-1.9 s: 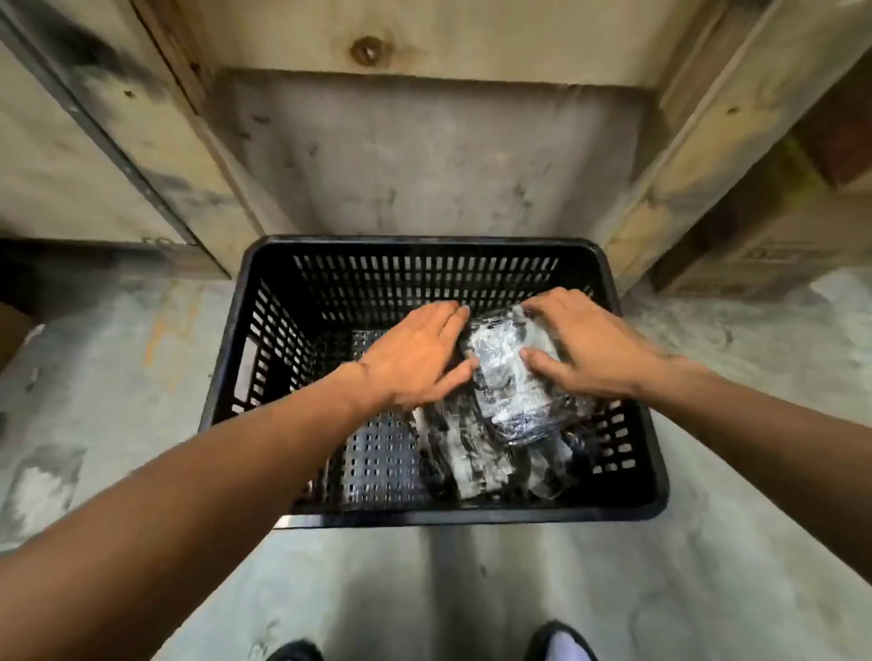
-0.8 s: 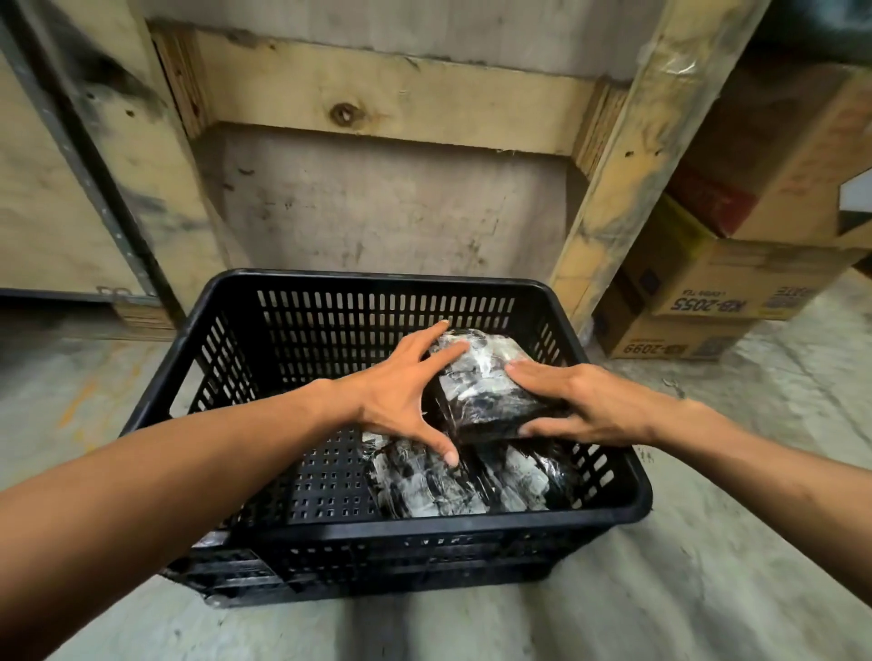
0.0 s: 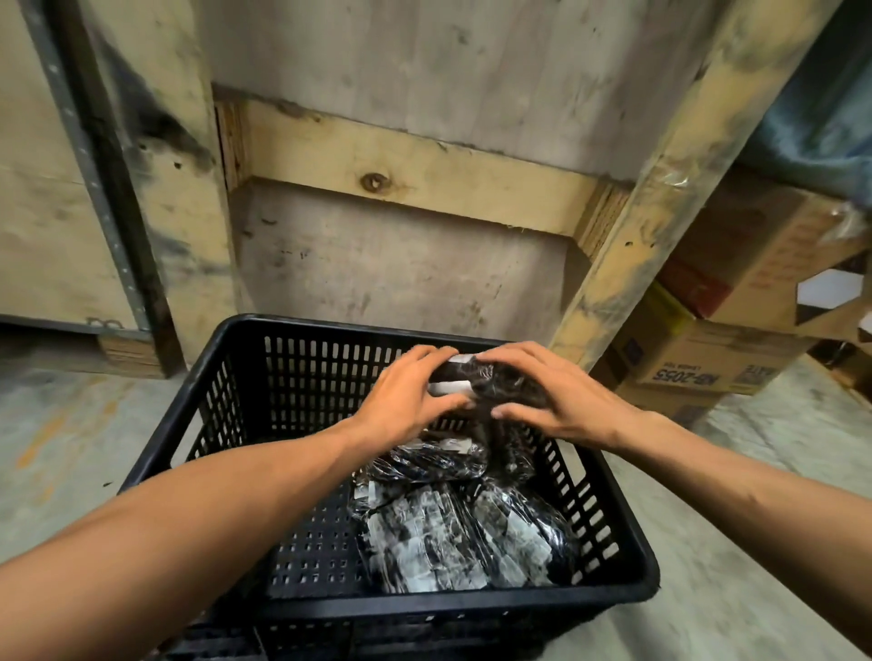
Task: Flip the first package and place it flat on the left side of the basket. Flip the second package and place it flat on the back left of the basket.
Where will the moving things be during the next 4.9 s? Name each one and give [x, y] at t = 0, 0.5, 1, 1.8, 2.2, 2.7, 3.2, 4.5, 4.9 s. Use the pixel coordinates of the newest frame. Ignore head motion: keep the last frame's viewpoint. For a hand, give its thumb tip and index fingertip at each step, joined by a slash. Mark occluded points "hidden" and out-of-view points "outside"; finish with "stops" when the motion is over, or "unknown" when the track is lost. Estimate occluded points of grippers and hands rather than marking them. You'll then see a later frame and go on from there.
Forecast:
black plastic-wrapped package with white label: [480, 384] [443, 337] [394, 357] [303, 427] [293, 447] [298, 451] [299, 457] [306, 484] [306, 484]
black plastic-wrapped package with white label: [425, 458] [425, 458] [425, 458] [425, 458] [425, 458] [425, 458] [425, 458] [425, 458] [436, 441]
left hand: [469, 396]/[454, 347] [425, 331]/[406, 272] [368, 363]/[363, 302] [288, 436]/[256, 374] [285, 464]/[257, 392] [285, 478]/[267, 413] [291, 481]/[278, 432] [347, 466]/[350, 417] [426, 483]/[434, 462]
right hand: [494, 410]/[478, 355] [493, 296]/[481, 276] [402, 355]/[431, 294] [296, 491]/[340, 368] [296, 509]/[330, 388] [294, 520]/[332, 410] [290, 522]/[331, 426] [399, 451]/[375, 416] [473, 469]/[441, 452]

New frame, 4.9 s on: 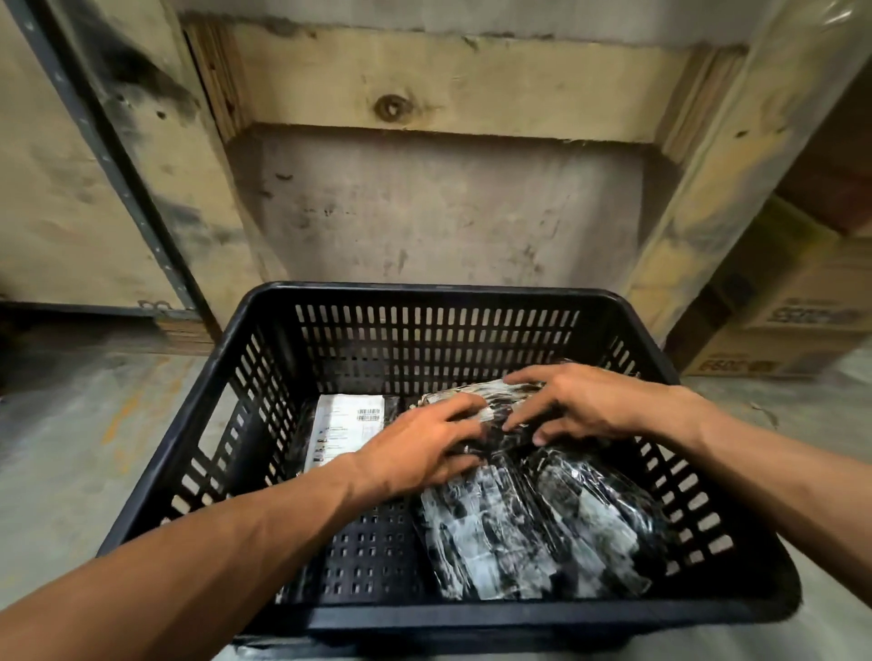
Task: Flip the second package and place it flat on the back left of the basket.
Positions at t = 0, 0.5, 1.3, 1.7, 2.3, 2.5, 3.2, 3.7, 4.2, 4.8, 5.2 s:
black plastic-wrapped package with white label: [488, 412] [490, 395] [429, 360] [408, 344] [369, 411] [348, 416] [343, 426] [344, 424] [336, 421] stops
left hand: [479, 459]/[488, 434] [458, 432]/[476, 394] [403, 318]/[395, 251] [384, 322]/[387, 292] [356, 436]/[350, 330] [337, 438]/[334, 348] [346, 454]/[337, 373] [318, 485]/[337, 391] [398, 469]/[398, 411] [460, 492]/[482, 465] [457, 503]/[472, 450]
right hand: [534, 442]/[495, 423] [526, 408]/[489, 389] [484, 316]/[479, 284] [459, 345]/[486, 271] [400, 417]/[414, 332] [375, 419]/[395, 346] [362, 459]/[376, 387] [365, 486]/[371, 406] [450, 458]/[428, 400] [522, 508]/[489, 468] [485, 489]/[503, 465]

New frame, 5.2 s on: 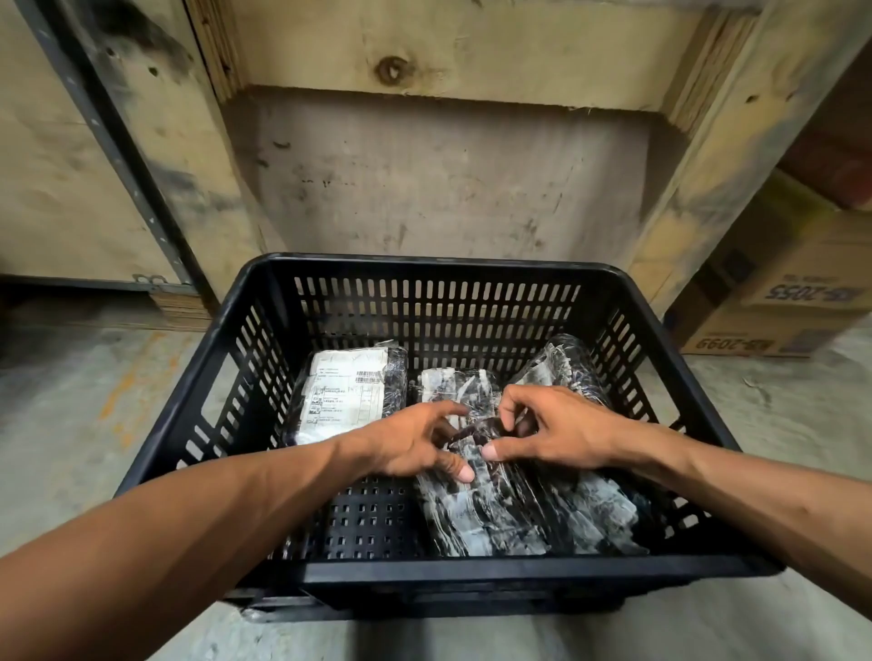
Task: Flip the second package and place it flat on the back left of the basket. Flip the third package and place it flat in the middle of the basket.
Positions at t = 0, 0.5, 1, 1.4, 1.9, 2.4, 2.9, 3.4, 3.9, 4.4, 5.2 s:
black plastic-wrapped package with white label: [484, 497] [453, 478] [449, 380] [448, 394] [436, 356] [424, 377] [358, 381] [350, 385] [345, 378] [344, 379] [337, 381]
black plastic-wrapped package with white label: [456, 391] [456, 391] [456, 391] [456, 391] [456, 391] [456, 391] [456, 391] [456, 391] [456, 391] [456, 391] [472, 399]
left hand: [458, 472]/[471, 422] [469, 466]/[463, 433] [460, 396]/[463, 357] [456, 402]/[456, 369] [444, 356]/[427, 307] [414, 396]/[402, 300] [348, 388]/[329, 319] [355, 396]/[325, 341] [351, 389]/[317, 340] [348, 390]/[318, 339] [468, 471]/[444, 401]
right hand: [486, 456]/[504, 434] [482, 445]/[472, 409] [490, 341]/[481, 307] [478, 371]/[473, 362] [482, 364]/[479, 323] [436, 393]/[469, 297] [371, 374]/[392, 313] [367, 418]/[378, 348] [357, 404]/[372, 338] [362, 407]/[371, 341] [487, 462]/[472, 380]

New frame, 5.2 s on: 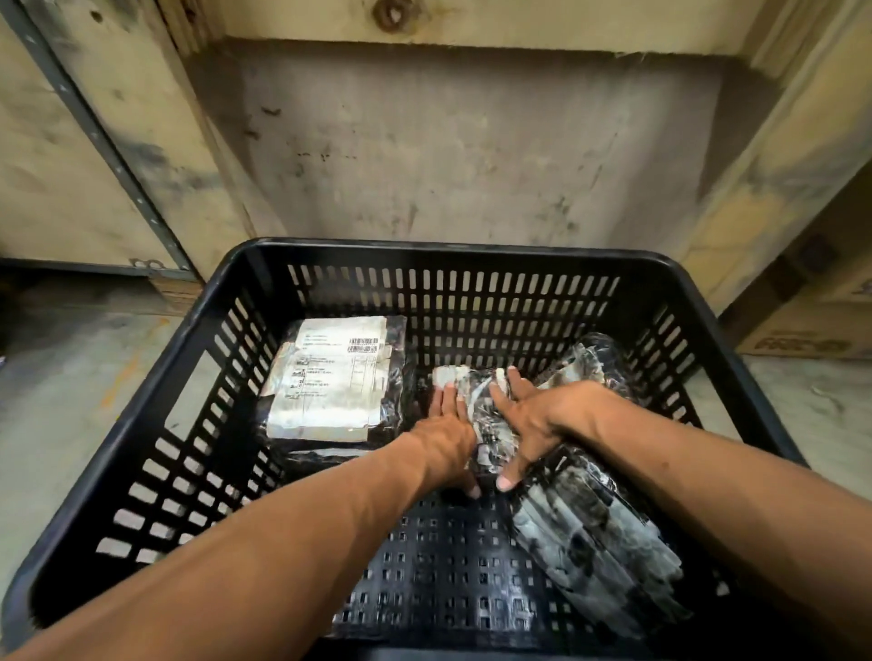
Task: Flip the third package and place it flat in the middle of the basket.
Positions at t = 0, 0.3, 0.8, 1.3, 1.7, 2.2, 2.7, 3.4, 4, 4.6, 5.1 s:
black plastic-wrapped package with white label: [484, 413] [482, 416] [487, 411] [507, 417] [480, 415] [272, 326] [422, 286] [499, 395] [484, 417] [481, 428] [478, 419]
left hand: [480, 487]/[457, 405] [479, 471]/[459, 403] [476, 432]/[481, 395] [476, 363]/[477, 367] [486, 349]/[477, 274] [383, 258]/[369, 165] [448, 316]/[413, 205] [473, 400]/[453, 321] [456, 431]/[443, 372] [453, 446]/[443, 391] [470, 451]/[440, 393]
right hand: [502, 479]/[488, 382] [527, 453]/[494, 391] [509, 429]/[486, 393] [521, 387]/[496, 346] [536, 271]/[521, 251] [456, 295]/[479, 155] [512, 270]/[527, 198] [501, 407]/[516, 315] [504, 442]/[492, 363] [505, 464]/[488, 388] [501, 465]/[490, 384]

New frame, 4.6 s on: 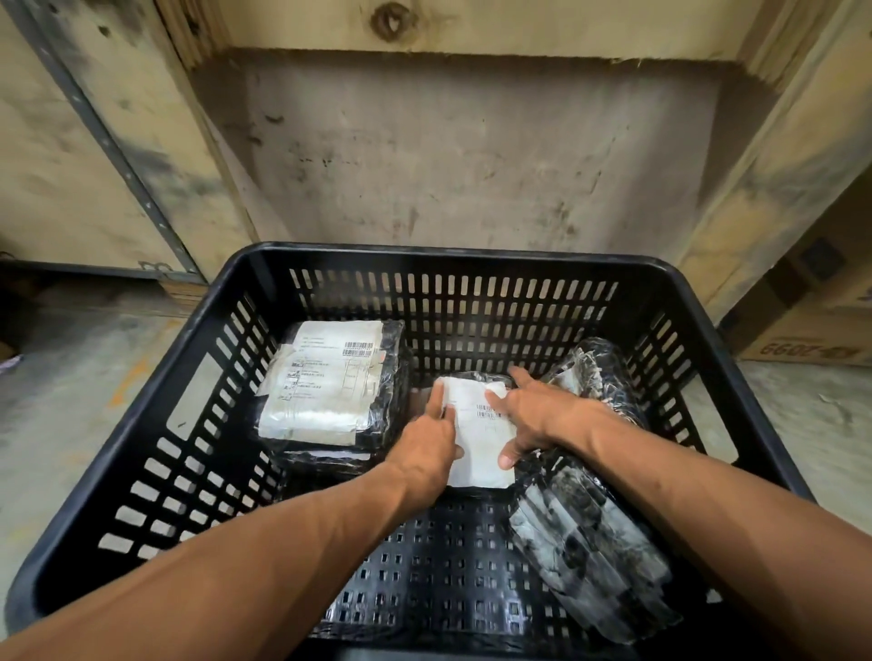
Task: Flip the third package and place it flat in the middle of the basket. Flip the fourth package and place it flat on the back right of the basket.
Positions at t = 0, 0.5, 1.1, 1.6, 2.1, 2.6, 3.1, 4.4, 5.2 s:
black plastic-wrapped package with white label: [474, 431] [471, 423] [473, 433] [422, 538] stops
black plastic-wrapped package with white label: [593, 545] [593, 545] [593, 545] [600, 543] [593, 530] [532, 461] [507, 399] [493, 326] [462, 352]
left hand: [451, 448]/[442, 393] [468, 453]/[439, 395] [479, 470]/[457, 411] [558, 502]/[552, 436] [561, 479]/[568, 472] [546, 425]/[551, 372] [540, 435]/[517, 345] [474, 335]/[436, 238] [433, 316]/[391, 181]
right hand: [503, 467]/[487, 390] [498, 468]/[490, 387] [489, 448]/[478, 396] [597, 504]/[560, 446] [595, 497]/[569, 429] [590, 439]/[577, 357] [526, 372]/[526, 351] [545, 332]/[570, 251] [503, 346]/[527, 247]

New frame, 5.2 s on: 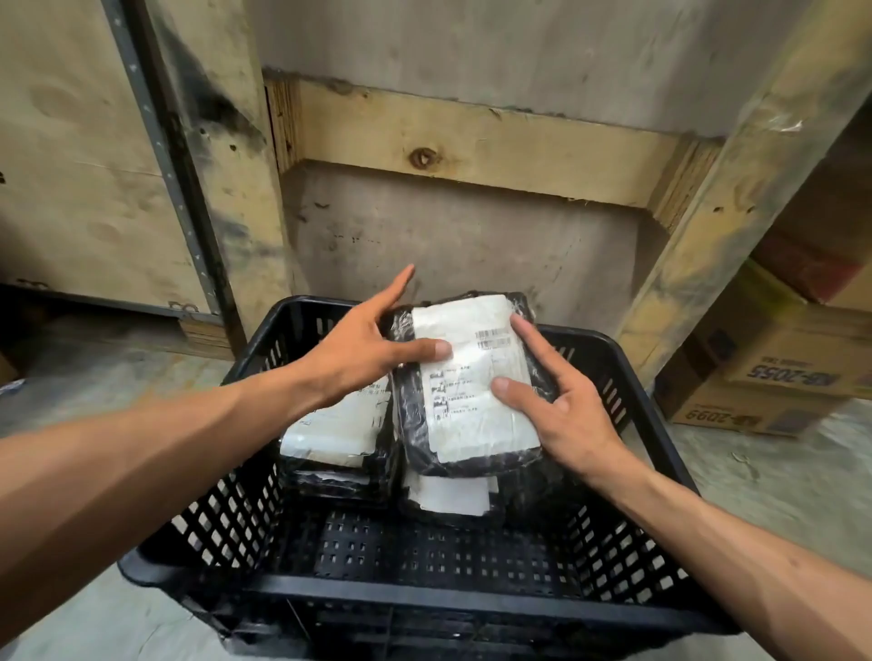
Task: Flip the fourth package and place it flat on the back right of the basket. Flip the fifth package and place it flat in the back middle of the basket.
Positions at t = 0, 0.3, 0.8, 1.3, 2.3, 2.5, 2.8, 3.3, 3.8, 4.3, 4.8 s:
black plastic-wrapped package with white label: [467, 384] [482, 372] [482, 404] [462, 439] [459, 447] [461, 447] [463, 448] [454, 438] stops
black plastic-wrapped package: [541, 488] [541, 488] [541, 488] [541, 488] [541, 488] [541, 488] [541, 488] [563, 443] [556, 431] [564, 451] [570, 396]
left hand: [448, 358]/[421, 264] [454, 380]/[436, 283] [469, 426]/[463, 338] [452, 450]/[446, 383] [451, 463]/[438, 414] [451, 465]/[440, 414] [456, 462]/[443, 414] [548, 492]/[513, 431] [567, 481]/[538, 443] [566, 450]/[553, 449] [554, 437]/[538, 372]
right hand: [496, 382]/[513, 316] [505, 379]/[532, 302] [493, 407]/[510, 339] [474, 436]/[484, 391] [474, 479]/[466, 422] [474, 480]/[466, 423] [479, 477]/[469, 423] [583, 489]/[549, 430] [581, 481]/[551, 437] [576, 422]/[561, 417] [576, 352]/[568, 350]

